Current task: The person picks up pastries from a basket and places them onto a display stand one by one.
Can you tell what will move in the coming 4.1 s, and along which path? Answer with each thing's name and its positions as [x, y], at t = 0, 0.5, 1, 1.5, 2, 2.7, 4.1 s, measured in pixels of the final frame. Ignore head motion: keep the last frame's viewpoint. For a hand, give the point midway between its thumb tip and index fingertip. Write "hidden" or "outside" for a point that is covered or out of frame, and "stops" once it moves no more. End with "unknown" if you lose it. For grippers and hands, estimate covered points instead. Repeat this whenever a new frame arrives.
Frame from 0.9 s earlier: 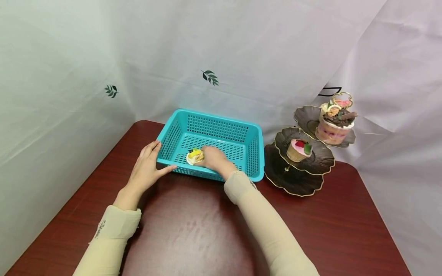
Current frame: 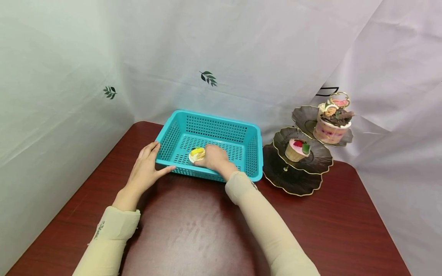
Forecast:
cream cup cake with yellow fruit topping: [198, 158] [207, 154] [208, 155] [210, 154] [218, 153] [229, 158] [269, 165]
right hand: [195, 160] [204, 154] [206, 154] [208, 152] [216, 149] [227, 154] [272, 162]

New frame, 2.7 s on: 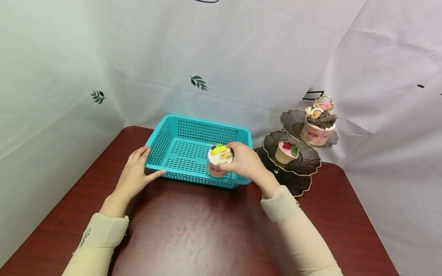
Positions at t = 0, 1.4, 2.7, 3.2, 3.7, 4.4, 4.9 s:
cream cup cake with yellow fruit topping: [220, 161] [259, 167] [289, 168] [302, 167] [312, 162] [314, 159] [310, 157]
right hand: [217, 157] [261, 164] [296, 165] [310, 165] [319, 160] [322, 156] [318, 150]

